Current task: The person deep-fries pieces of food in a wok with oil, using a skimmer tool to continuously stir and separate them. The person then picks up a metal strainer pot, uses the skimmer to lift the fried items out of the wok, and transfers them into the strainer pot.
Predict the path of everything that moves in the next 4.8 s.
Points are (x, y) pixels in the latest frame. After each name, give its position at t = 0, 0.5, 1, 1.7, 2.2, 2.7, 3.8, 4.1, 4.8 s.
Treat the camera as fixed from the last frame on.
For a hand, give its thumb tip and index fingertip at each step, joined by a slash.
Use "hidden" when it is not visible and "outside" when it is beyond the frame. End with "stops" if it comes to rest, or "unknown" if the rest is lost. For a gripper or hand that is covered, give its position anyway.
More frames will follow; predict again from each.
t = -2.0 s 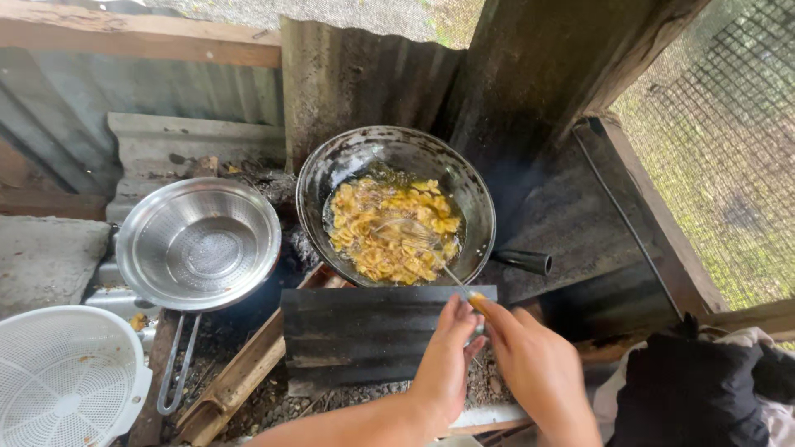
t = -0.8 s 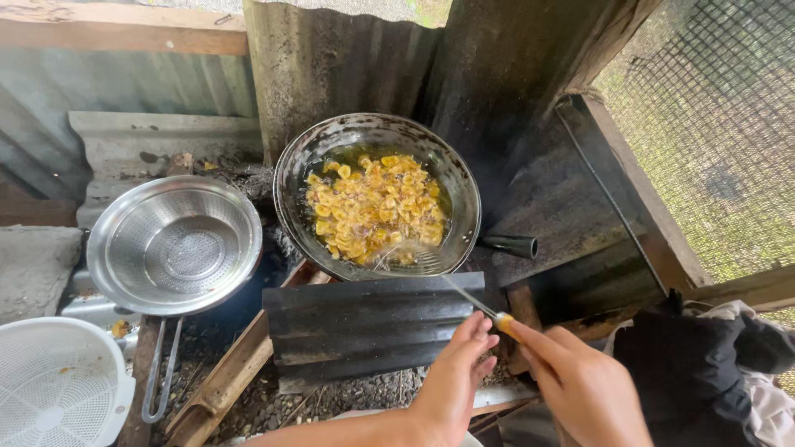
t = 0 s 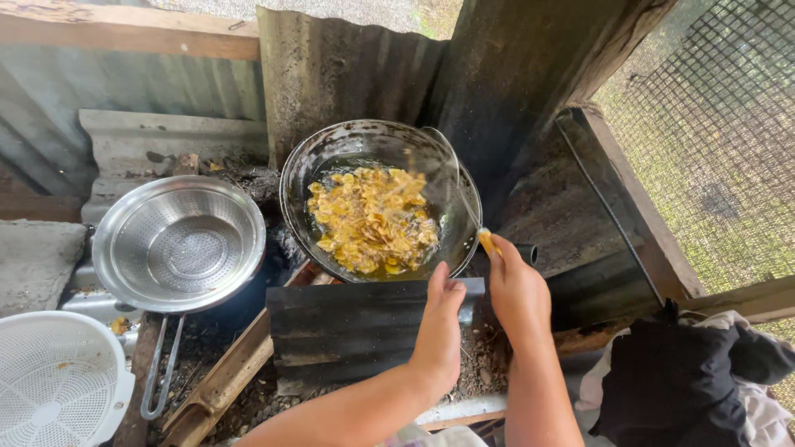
wire skimmer with yellow handle: (465, 201) (439, 257) (416, 260) (457, 240) (432, 261) (420, 224) (471, 213) (413, 225) (430, 268)
left hand: (457, 290)/(446, 268) (455, 306)/(446, 285) (445, 302)/(450, 284) (456, 308)/(457, 293) (455, 300)/(460, 284) (455, 285)/(460, 268) (453, 307)/(453, 295) (439, 303)/(442, 289) (445, 316)/(451, 304)
right hand: (490, 256)/(490, 242) (489, 321)/(477, 287) (466, 316)/(449, 282) (530, 306)/(505, 270) (490, 312)/(472, 281) (455, 259)/(446, 236) (507, 270)/(507, 251) (447, 259)/(448, 245) (482, 330)/(479, 307)

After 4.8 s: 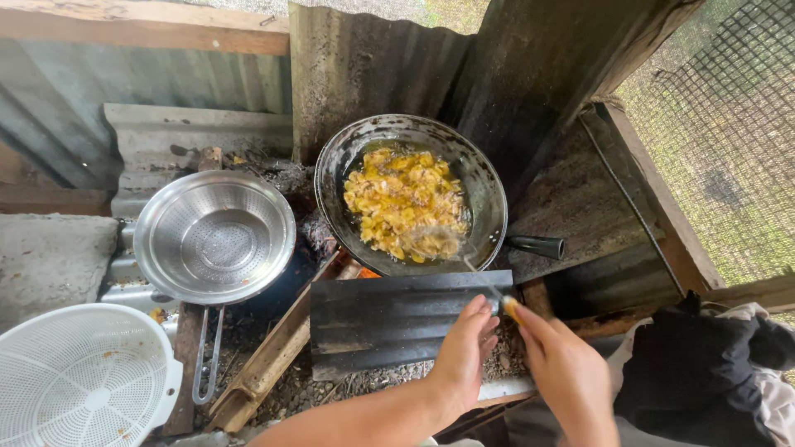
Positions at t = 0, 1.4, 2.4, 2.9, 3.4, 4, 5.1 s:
wire skimmer with yellow handle: (468, 264) (444, 263) (465, 253) (508, 227) (473, 199) (464, 249) (503, 240)
batch of golden fried slices: (405, 204) (400, 211) (402, 212) (406, 210) (399, 215) (418, 216) (430, 214)
left hand: (483, 310)/(484, 298) (474, 311)/(465, 296) (484, 331)/(487, 318) (497, 306)/(503, 288) (478, 281)/(469, 258) (500, 290)/(501, 274) (514, 302)/(508, 288)
right hand: (523, 324)/(518, 301) (501, 322)/(494, 295) (518, 325)/(512, 297) (550, 291)/(548, 269) (514, 258)/(513, 240) (526, 302)/(512, 271) (588, 305)/(560, 268)

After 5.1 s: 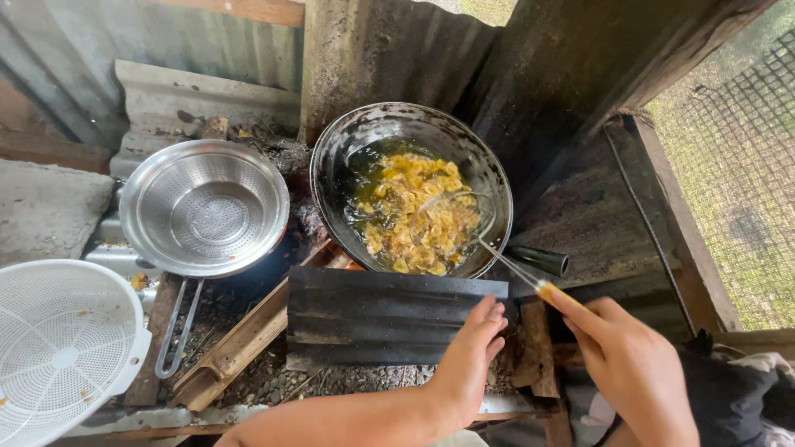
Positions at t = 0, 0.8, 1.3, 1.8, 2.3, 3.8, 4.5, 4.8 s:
wire skimmer with yellow handle: (489, 248) (497, 274) (503, 224) (470, 205) (444, 245) (433, 248) (471, 214) (439, 212)
batch of golden fried slices: (416, 211) (411, 201) (405, 202) (397, 208) (403, 212) (386, 196) (393, 201) (383, 209)
left hand: (492, 314)/(491, 299) (508, 328)/(504, 314) (500, 306)/(491, 283) (481, 283)/(466, 260) (475, 314)/(477, 294) (134, 282)/(121, 261) (190, 314)/(183, 305) (186, 311)/(189, 308)
right hand: (569, 328)/(544, 285) (552, 349)/(542, 312) (530, 282)/(532, 264) (493, 235)/(497, 224) (490, 311)/(482, 282) (464, 336)/(463, 306) (489, 252)/(496, 239) (469, 257)/(473, 241)

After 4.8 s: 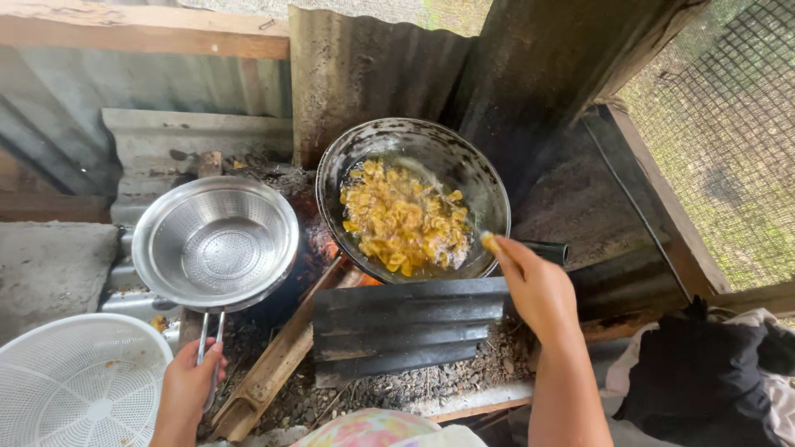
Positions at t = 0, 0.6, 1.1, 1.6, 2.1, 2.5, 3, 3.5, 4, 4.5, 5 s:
wire skimmer with yellow handle: (457, 214) (487, 260) (512, 200) (493, 186) (485, 215) (487, 252) (439, 243) (427, 233) (483, 218) (489, 169) (517, 180)
steel strainer pot with handle: (216, 242) (159, 182) (209, 168) (187, 164) (213, 176) (218, 180) (250, 160) (251, 147) (262, 117) (388, 138) (392, 144)
batch of golden fried slices: (404, 219) (420, 211) (413, 206) (409, 219) (407, 214) (403, 219) (387, 222) (389, 212) (402, 199) (426, 120) (386, 170)
left hand: (219, 344)/(219, 341) (176, 362)/(172, 346) (201, 356)/(200, 335) (194, 357)/(188, 337) (206, 354)/(203, 334) (212, 355)/(208, 335) (227, 331)/(220, 309) (234, 315)/(228, 296) (246, 273)/(233, 258) (323, 257)/(320, 247) (330, 256)/(330, 250)
right hand: (492, 252)/(493, 236) (539, 331)/(533, 297) (540, 250)/(544, 237) (534, 245)/(535, 229) (533, 264)/(533, 246) (529, 293)/(521, 284) (493, 283)/(480, 280) (487, 264)/(469, 263) (550, 266)/(528, 257) (516, 270)/(521, 235) (551, 288)/(561, 258)

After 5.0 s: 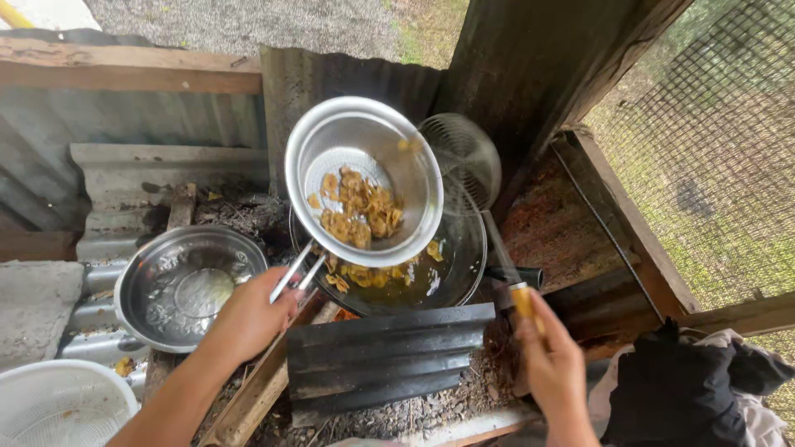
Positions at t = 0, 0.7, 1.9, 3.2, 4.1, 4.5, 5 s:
wire skimmer with yellow handle: (486, 216) (416, 285) (429, 215) (419, 269) (425, 217) (502, 218) (425, 283)
steel strainer pot with handle: (364, 181) (337, 126) (365, 181) (315, 146) (357, 194) (350, 169) (334, 142)
batch of golden fried slices: (356, 209) (330, 160) (361, 202) (311, 173) (353, 214) (347, 191) (338, 167)
left hand: (299, 296)/(301, 289) (276, 263)/(273, 249) (288, 287)/(290, 278) (246, 283)/(242, 267) (275, 302)/(276, 293) (280, 283)/(276, 275) (275, 271)/(270, 261)
right hand: (522, 323)/(531, 292) (461, 326)/(450, 315) (471, 296)/(470, 260) (479, 305)/(465, 297) (465, 300)/(462, 271) (527, 313)/(538, 287) (469, 325)/(460, 312)

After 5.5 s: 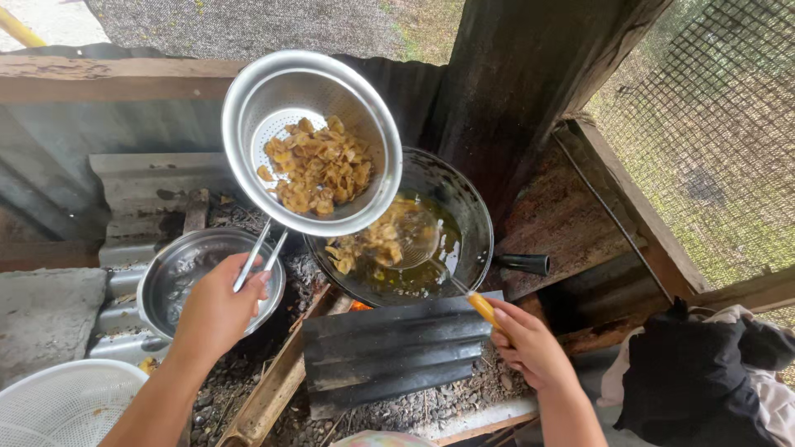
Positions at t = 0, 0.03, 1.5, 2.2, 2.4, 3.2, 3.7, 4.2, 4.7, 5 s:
wire skimmer with yellow handle: (436, 262) (443, 263) (464, 253) (425, 249) (465, 236) (453, 212) (497, 239) (428, 260) (422, 231) (401, 237)
steel strainer pot with handle: (312, 143) (311, 144) (345, 126) (327, 137) (317, 140) (371, 181) (354, 156) (344, 133) (335, 133) (330, 135)
batch of golden fried slices: (318, 166) (316, 168) (347, 155) (330, 162) (318, 165) (372, 202) (357, 179) (348, 159) (338, 160) (335, 161)
left hand: (267, 275)/(261, 264) (266, 276)/(259, 265) (296, 256)/(291, 243) (282, 264)/(279, 253) (273, 264)/(268, 255) (304, 284)/(304, 276) (295, 270)/(292, 262) (288, 259)/(286, 249) (279, 260)/(277, 252) (276, 259)/(274, 250)
right hand: (496, 313)/(480, 301) (503, 313)/(486, 302) (497, 298)/(500, 281) (487, 289)/(471, 280) (522, 289)/(509, 275) (488, 284)/(491, 256) (531, 306)/(537, 288) (492, 300)/(478, 291) (467, 264)/(467, 255) (457, 263)/(444, 266)

